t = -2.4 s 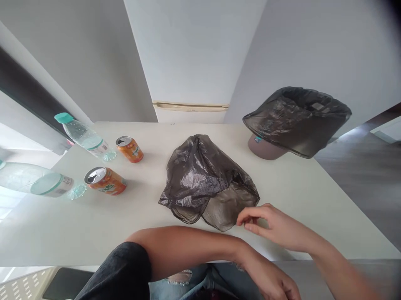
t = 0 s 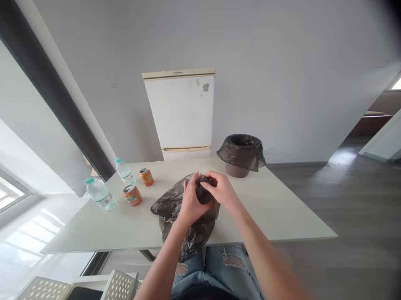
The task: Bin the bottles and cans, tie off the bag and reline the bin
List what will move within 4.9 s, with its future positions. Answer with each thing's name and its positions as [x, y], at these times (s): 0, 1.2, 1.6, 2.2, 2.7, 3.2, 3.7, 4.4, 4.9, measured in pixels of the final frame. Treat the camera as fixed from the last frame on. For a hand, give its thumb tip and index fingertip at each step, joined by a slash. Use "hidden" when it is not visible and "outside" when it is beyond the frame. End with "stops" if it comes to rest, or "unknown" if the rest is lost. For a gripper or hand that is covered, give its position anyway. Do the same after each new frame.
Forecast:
spare black trash bag: [187, 212] [200, 204] [199, 202] [201, 203] [202, 201] [202, 201] [203, 204] [192, 205] [204, 200]
left hand: [212, 200]/[200, 174] [181, 201]/[186, 191] [214, 213]/[211, 191] [193, 210]/[194, 201] [182, 204]/[183, 195] [181, 202]/[182, 195] [181, 201]/[179, 203] [212, 205]/[212, 189] [195, 201]/[201, 197]
right hand: [200, 183]/[200, 183] [228, 193]/[225, 188] [207, 202]/[205, 191] [216, 205]/[213, 194] [225, 201]/[221, 192] [225, 199]/[221, 192] [227, 201]/[232, 201] [221, 187]/[217, 181] [236, 188]/[231, 185]

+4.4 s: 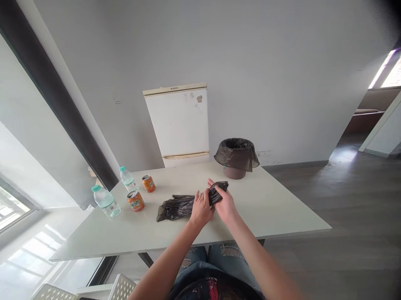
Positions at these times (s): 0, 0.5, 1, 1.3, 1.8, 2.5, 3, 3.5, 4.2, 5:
spare black trash bag: [192, 205] [203, 200] [228, 197] [224, 195] [206, 199] [201, 201] [199, 204] [197, 205] [198, 206] [201, 206]
left hand: [211, 205]/[210, 189] [195, 202]/[200, 199] [178, 207]/[182, 203] [189, 208]/[193, 198] [189, 208]/[193, 204] [189, 206]/[191, 208] [188, 210]/[195, 201] [188, 207]/[194, 204] [190, 207]/[195, 208] [192, 215]/[198, 211]
right hand: [216, 185]/[213, 181] [231, 186]/[227, 184] [257, 190]/[258, 191] [248, 184]/[251, 183] [199, 198]/[194, 189] [198, 203]/[198, 195] [194, 206]/[191, 200] [198, 208]/[197, 198] [210, 203]/[211, 203] [211, 197]/[208, 194]

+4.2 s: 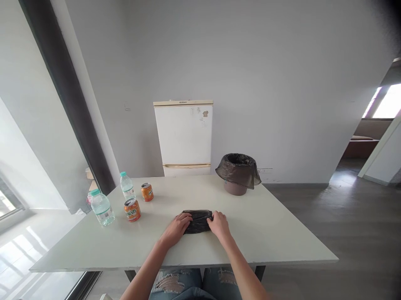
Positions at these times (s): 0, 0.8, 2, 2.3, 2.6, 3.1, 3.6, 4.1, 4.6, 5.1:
spare black trash bag: [197, 221] [200, 220] [194, 224] [194, 224] [193, 224] [192, 224] [195, 235] [195, 236] [193, 236] [194, 233]
left hand: [189, 221]/[194, 222] [191, 230]/[197, 226] [186, 225]/[189, 226] [185, 228]/[191, 224] [180, 220]/[186, 217] [183, 216]/[187, 217] [196, 282]/[198, 247] [186, 236]/[190, 232] [185, 231]/[187, 233] [176, 233]/[181, 231]
right hand: [209, 219]/[211, 219] [212, 212]/[208, 208] [189, 234]/[190, 213] [191, 228]/[187, 214] [188, 230]/[186, 217] [189, 229]/[188, 215] [201, 270]/[197, 240] [205, 236]/[201, 228] [195, 242]/[191, 228] [190, 249]/[185, 232]

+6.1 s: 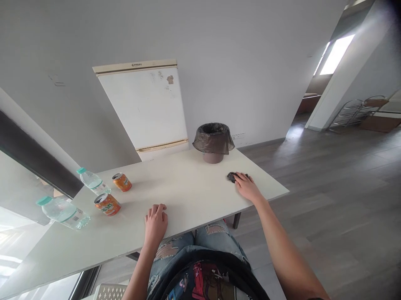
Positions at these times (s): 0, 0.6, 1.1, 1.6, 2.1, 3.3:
small bin with black liner: [214, 142] [214, 142] [214, 142] [214, 142] [212, 145] [171, 175]
left hand: [161, 214]/[165, 210] [161, 214]/[165, 210] [161, 215]/[166, 211] [161, 217]/[166, 212] [162, 217]/[167, 211] [126, 212]/[132, 210]
right hand: [238, 181]/[232, 175] [236, 183]/[234, 175] [240, 180]/[245, 174] [228, 157]/[230, 149] [213, 141]/[211, 138] [197, 246]/[193, 251]

